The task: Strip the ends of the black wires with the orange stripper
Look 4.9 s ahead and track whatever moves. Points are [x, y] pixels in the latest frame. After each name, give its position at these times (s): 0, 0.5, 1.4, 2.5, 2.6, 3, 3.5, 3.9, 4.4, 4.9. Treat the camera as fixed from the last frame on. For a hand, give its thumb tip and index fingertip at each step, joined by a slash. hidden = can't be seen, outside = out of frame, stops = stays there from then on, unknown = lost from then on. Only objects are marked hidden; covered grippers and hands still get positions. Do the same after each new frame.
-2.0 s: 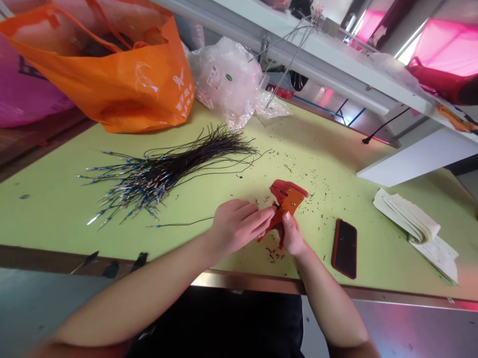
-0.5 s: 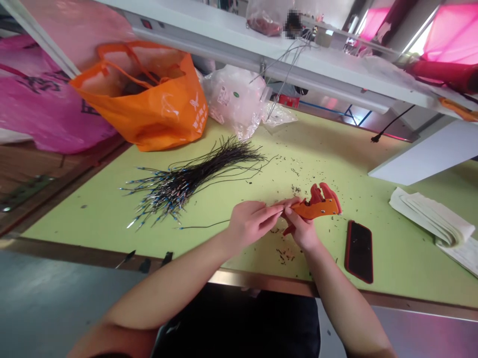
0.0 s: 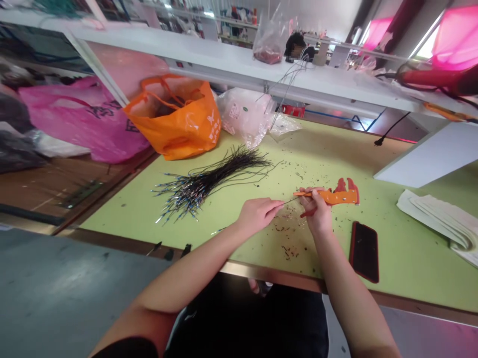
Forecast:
orange and red wire stripper: [332, 197] [344, 196] [325, 195] [327, 194] [326, 195] [326, 195] [327, 194] [324, 194] [322, 194] [320, 194]
black wire with blue tip: [250, 216] [230, 186] [238, 185] hidden hidden hidden hidden hidden hidden hidden
black wire with blue tip: hidden hidden hidden hidden hidden hidden hidden hidden [224, 139] [223, 127]
left hand: [281, 206]/[283, 204] [228, 188]/[231, 187] [241, 187]/[243, 185] [230, 175]/[230, 162] [231, 177]/[228, 163] [231, 178]/[231, 178] [244, 155]/[244, 156] [251, 154]/[250, 156] [228, 107]/[228, 110] [224, 76]/[224, 81]
right hand: [313, 190]/[314, 193] [324, 188]/[326, 190] [308, 191]/[309, 194] [308, 191]/[308, 194] [307, 191]/[308, 194] [307, 191]/[307, 194] [308, 190]/[308, 194] [305, 191]/[305, 194] stops

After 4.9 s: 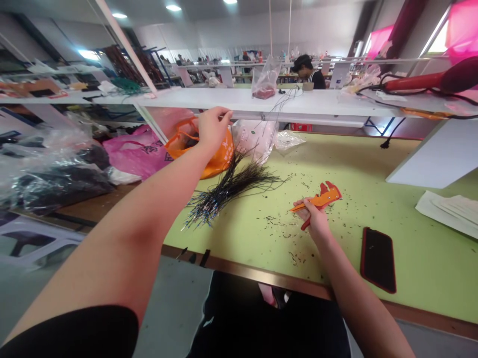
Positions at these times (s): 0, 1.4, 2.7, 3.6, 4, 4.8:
orange and red wire stripper: [321, 200] [290, 170] [297, 200] [303, 206] [301, 206] [299, 200]
black wire with blue tip: [233, 149] [245, 191] [256, 214] [247, 212] stops
left hand: [231, 112]/[231, 115] [244, 190]/[241, 181] [287, 196]/[289, 197] [279, 199]/[284, 201] [277, 200]/[283, 201] [276, 195]/[281, 196]
right hand: [303, 199]/[306, 201] [274, 165]/[278, 170] [282, 205]/[283, 204] [299, 213]/[295, 224] [295, 211]/[296, 224] [293, 202]/[294, 219]

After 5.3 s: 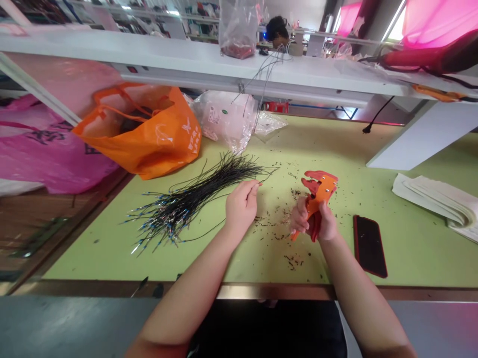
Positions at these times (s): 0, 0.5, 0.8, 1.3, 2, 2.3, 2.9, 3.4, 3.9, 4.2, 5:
orange and red wire stripper: [318, 195] [295, 202] [293, 203] [292, 203] [289, 203] [325, 191] [292, 202] [297, 199] [298, 200] stops
black wire with blue tip: [223, 220] [227, 217] [227, 217] [227, 217] [223, 217] [211, 223] [233, 224] stops
left hand: [256, 185]/[262, 187] [260, 195]/[269, 193] [259, 198]/[271, 196] [257, 197]/[269, 196] [254, 195]/[265, 195] [239, 179]/[247, 178] [276, 205]/[280, 202] [277, 207]/[281, 209] [279, 208]/[284, 208] [281, 210]/[285, 211] [281, 210]/[284, 212]
right hand: [322, 200]/[306, 218] [301, 210]/[285, 224] [295, 210]/[284, 225] [291, 210]/[286, 226] [287, 214]/[285, 228] [330, 191]/[308, 203] [291, 209]/[279, 212] [298, 205]/[280, 205] [297, 207]/[281, 207] [299, 208]/[283, 212] [305, 206]/[288, 222]

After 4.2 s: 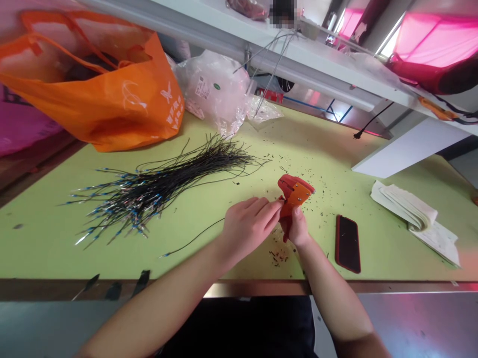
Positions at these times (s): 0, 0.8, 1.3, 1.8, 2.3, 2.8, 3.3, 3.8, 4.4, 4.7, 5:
orange and red wire stripper: [294, 197] [297, 196] [308, 196] [322, 192] [315, 188] [307, 187] [302, 187] stops
black wire with blue tip: [223, 219] [222, 221] [222, 225] [228, 218] [229, 212] [207, 177] hidden hidden hidden hidden hidden
bundle of black wires: [167, 183] [167, 183] [167, 183] [167, 183] [167, 183] [167, 183] [167, 183] [184, 185] [184, 176] stops
left hand: [276, 205]/[279, 207] [276, 206]/[280, 209] [274, 203]/[278, 203] [272, 198]/[271, 200] [220, 217]/[224, 217] [167, 173]/[169, 172] [205, 178]/[208, 177] [206, 169]/[207, 162] [206, 168]/[198, 156] [198, 161]/[194, 153] [204, 164]/[199, 152]
right hand: [294, 205]/[275, 207] [302, 204]/[280, 219] [286, 201]/[284, 200] [302, 186]/[303, 189] [296, 187]/[295, 189] [291, 187]/[289, 190] [286, 188]/[285, 191] [286, 188]/[284, 192] [284, 190]/[282, 193] stops

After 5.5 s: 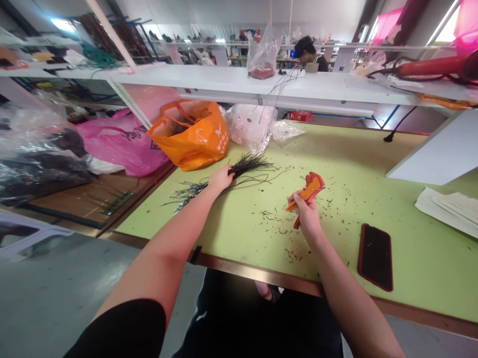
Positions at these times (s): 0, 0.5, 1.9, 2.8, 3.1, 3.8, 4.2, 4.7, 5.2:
black wire with blue tip: hidden hidden hidden hidden [228, 181] [182, 134] [228, 204] [245, 213] [243, 213]
left hand: [233, 174]/[232, 167] [236, 171]/[234, 170] [232, 164]/[234, 160] [258, 183]/[258, 188] [251, 173]/[253, 173] [167, 88]/[170, 94] [265, 192]/[268, 192] [281, 207]/[285, 207] [276, 203]/[281, 205]

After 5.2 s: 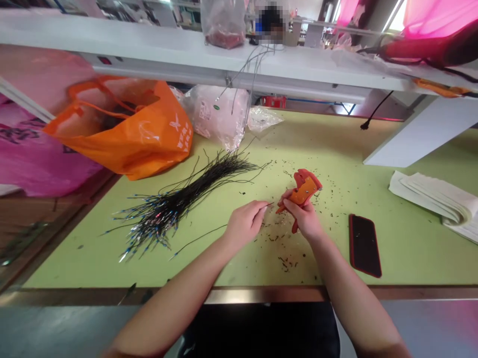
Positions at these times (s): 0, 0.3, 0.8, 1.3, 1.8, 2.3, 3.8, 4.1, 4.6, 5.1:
orange and red wire stripper: [302, 192] [291, 200] [286, 209] [284, 210] [283, 211] [279, 211] [279, 208] stops
black wire with blue tip: [224, 227] [221, 230] [211, 232] [213, 231] [212, 231] [211, 231] [215, 233] [216, 231] [217, 229] [217, 238]
left hand: [264, 208]/[269, 208] [266, 212]/[270, 214] [253, 203]/[260, 202] [256, 207]/[261, 209] [255, 206]/[260, 211] [251, 203]/[256, 209] [258, 210]/[262, 212] [259, 209]/[262, 212] [263, 210]/[265, 211] [264, 211]/[269, 210]
right hand: [283, 199]/[283, 199] [272, 209]/[276, 216] [282, 222]/[277, 232] [280, 225]/[278, 239] [278, 223]/[277, 238] [269, 222]/[277, 237] [276, 215]/[264, 223] [279, 211]/[266, 221] [278, 212]/[264, 224] [278, 211]/[265, 215]

